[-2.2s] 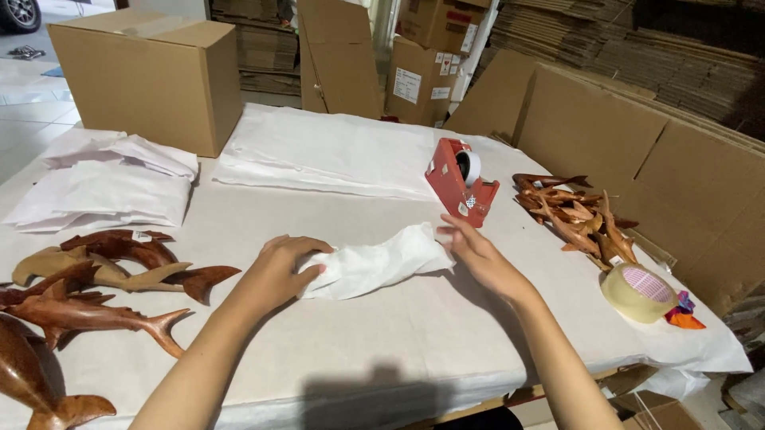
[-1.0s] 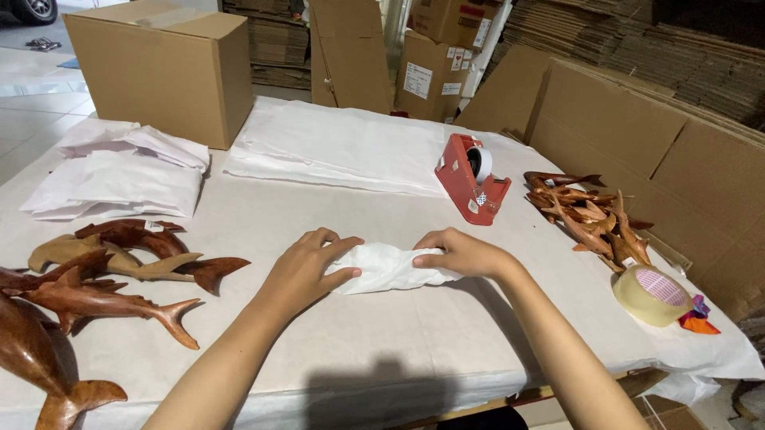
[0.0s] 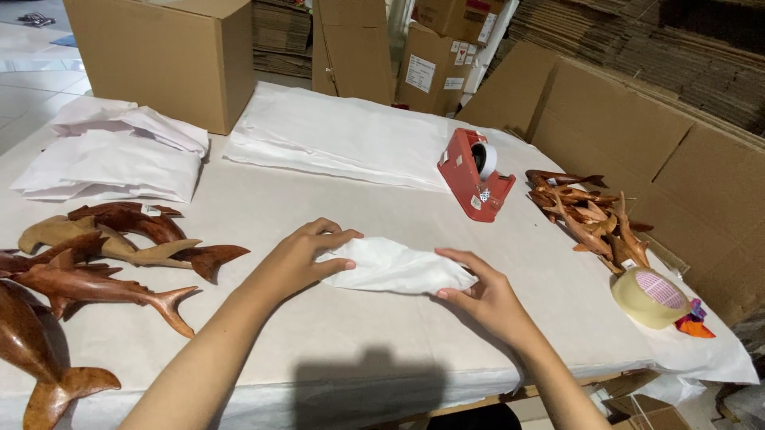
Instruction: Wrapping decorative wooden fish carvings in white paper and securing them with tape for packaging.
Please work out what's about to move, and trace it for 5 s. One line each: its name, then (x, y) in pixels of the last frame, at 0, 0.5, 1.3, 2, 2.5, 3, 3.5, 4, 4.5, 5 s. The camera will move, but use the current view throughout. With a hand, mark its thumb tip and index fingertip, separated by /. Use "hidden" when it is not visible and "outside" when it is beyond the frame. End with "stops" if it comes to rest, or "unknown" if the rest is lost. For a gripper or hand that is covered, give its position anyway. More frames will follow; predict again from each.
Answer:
paper-wrapped carving: (396, 266) (391, 290) (389, 266) (373, 276) (373, 273) stops
left hand: (352, 269)/(354, 236) (353, 270)/(368, 245) (347, 320)/(339, 278) (322, 289)/(318, 280) (323, 291)/(322, 283) (322, 290)/(322, 283) (321, 285)/(320, 277) stops
right hand: (439, 294)/(441, 251) (439, 315)/(430, 301) (352, 302)/(359, 284) (455, 189)/(453, 200) (494, 165)/(495, 179) (501, 165)/(501, 170) (509, 173)/(495, 187) (535, 162)/(497, 191) (502, 173)/(493, 183) (485, 194)/(493, 193)

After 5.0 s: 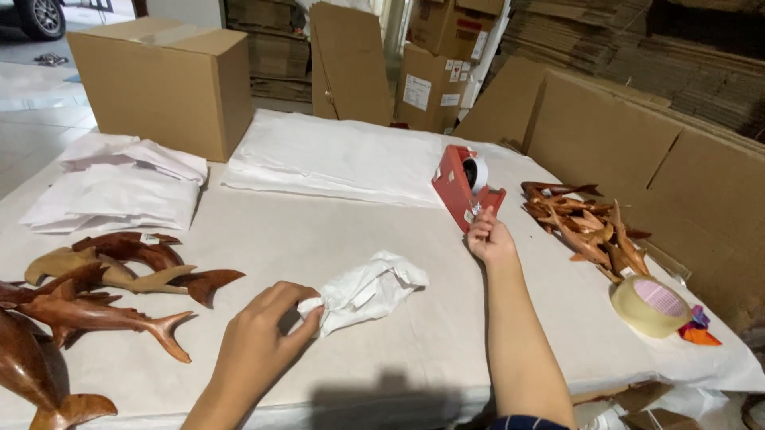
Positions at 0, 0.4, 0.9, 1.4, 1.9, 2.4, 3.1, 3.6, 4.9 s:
paper-wrapped carving: (365, 293) (367, 294) (352, 303) (349, 308) (356, 306) (362, 294) (357, 300) stops
right hand: (483, 209)/(492, 207) (414, 203)/(404, 207) (348, 269)/(346, 272) (339, 307)/(314, 278) (332, 304)/(330, 273) (328, 305)/(330, 273) (335, 278)/(338, 268) (339, 301)/(330, 299) (329, 300)/(315, 303)

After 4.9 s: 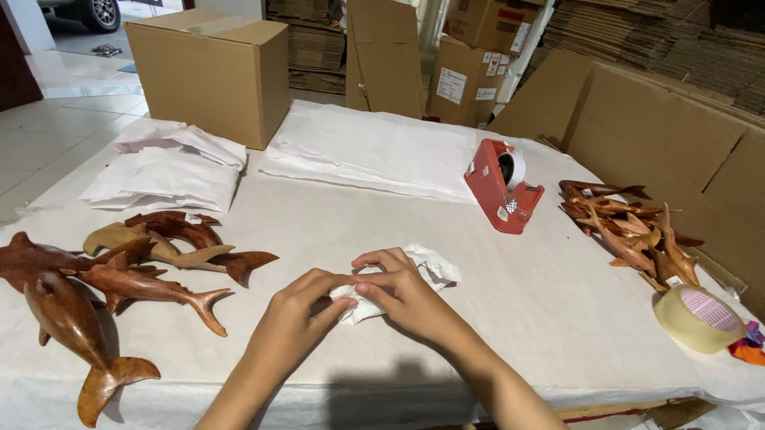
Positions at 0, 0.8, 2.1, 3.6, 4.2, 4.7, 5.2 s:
paper-wrapped carving: (385, 284) (378, 284) (178, 204) (183, 195) stops
red tape dispenser: (502, 185) (502, 185) (502, 185) (511, 180) (505, 181) (520, 183) (521, 182)
white paper sheet: hidden hidden hidden (387, 147) (371, 151) (383, 142) (376, 135)
left hand: (353, 304)/(356, 283) (341, 294)/(338, 282) (68, 229)/(87, 254) (355, 178)/(356, 177) (383, 183)/(383, 180) (379, 150)/(381, 150) (410, 133)/(410, 134)
right hand: (358, 285)/(345, 288) (405, 250)/(403, 221) (222, 204)/(224, 187) (497, 208)/(547, 185) (496, 204)/(531, 197) (520, 201)/(540, 205) (523, 195)/(541, 201)

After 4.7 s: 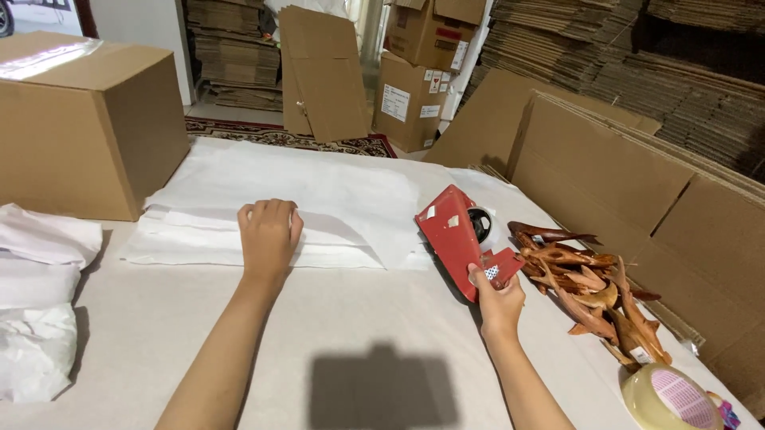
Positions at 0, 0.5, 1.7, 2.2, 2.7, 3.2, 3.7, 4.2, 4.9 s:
red tape dispenser: (464, 241) (465, 240) (431, 234) stops
white paper sheet: (299, 197) (265, 217) hidden hidden (292, 405) (286, 425) stops
wooden dolphin carving: outside outside outside outside outside outside outside outside (327, 360)
left hand: (291, 212)/(294, 211) (308, 219)/(309, 220) unknown
right hand: (465, 265)/(488, 266) (468, 259)/(489, 261) (434, 275)/(472, 248) (451, 333)/(462, 277) (431, 417)/(414, 360) (408, 401)/(397, 348) (422, 382)/(412, 337) (425, 393)/(421, 356) (426, 396)/(423, 364)

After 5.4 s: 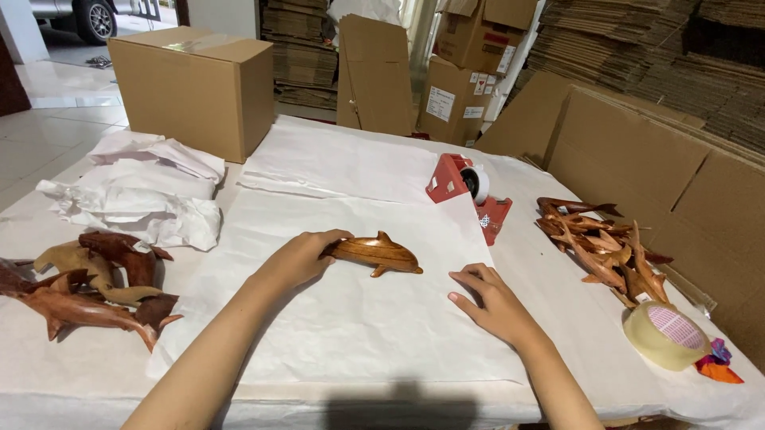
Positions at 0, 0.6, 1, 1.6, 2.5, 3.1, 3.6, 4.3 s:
white paper sheet: (353, 290) (353, 290) (353, 290) (353, 290) (367, 254) (368, 254) (369, 247) (364, 244)
left hand: (331, 260)/(350, 236) (323, 262)/(342, 239) (332, 295)/(340, 261) (258, 386)/(274, 365) (283, 235)/(272, 230) (390, 276)/(389, 251) (387, 280)/(389, 255) (389, 277)/(393, 256)
right hand: (452, 297)/(451, 279) (461, 301)/(454, 276) (473, 314)/(466, 290) (537, 407)/(511, 375) (474, 262)/(476, 257) (475, 261)/(480, 247) (397, 231)/(392, 210) (411, 226)/(407, 219)

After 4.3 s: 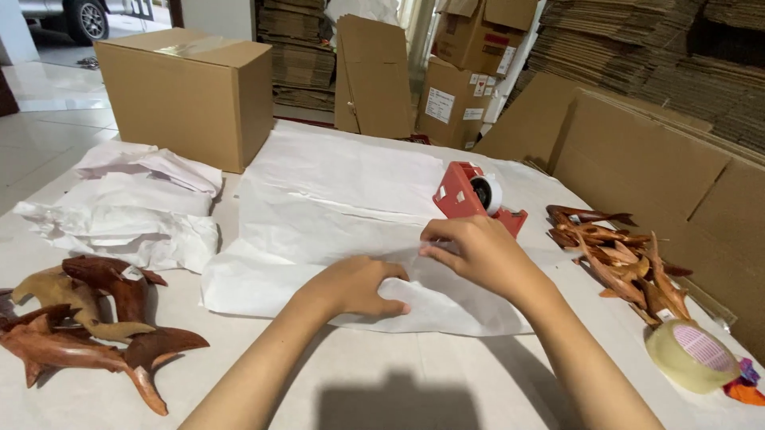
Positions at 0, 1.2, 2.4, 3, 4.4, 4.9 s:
white paper sheet: (377, 269) (382, 285) (365, 284) (379, 276) (380, 316) (383, 325)
left hand: (406, 308)/(407, 282) (386, 319)/(373, 280) (385, 331)/(385, 293) (391, 307)/(377, 303) (227, 311)/(240, 313) (309, 357)/(288, 344)
right hand: (429, 251)/(424, 243) (561, 292)/(528, 293) (430, 253)/(430, 227) (447, 247)/(444, 234) (469, 339)/(468, 342) (510, 337)/(500, 331)

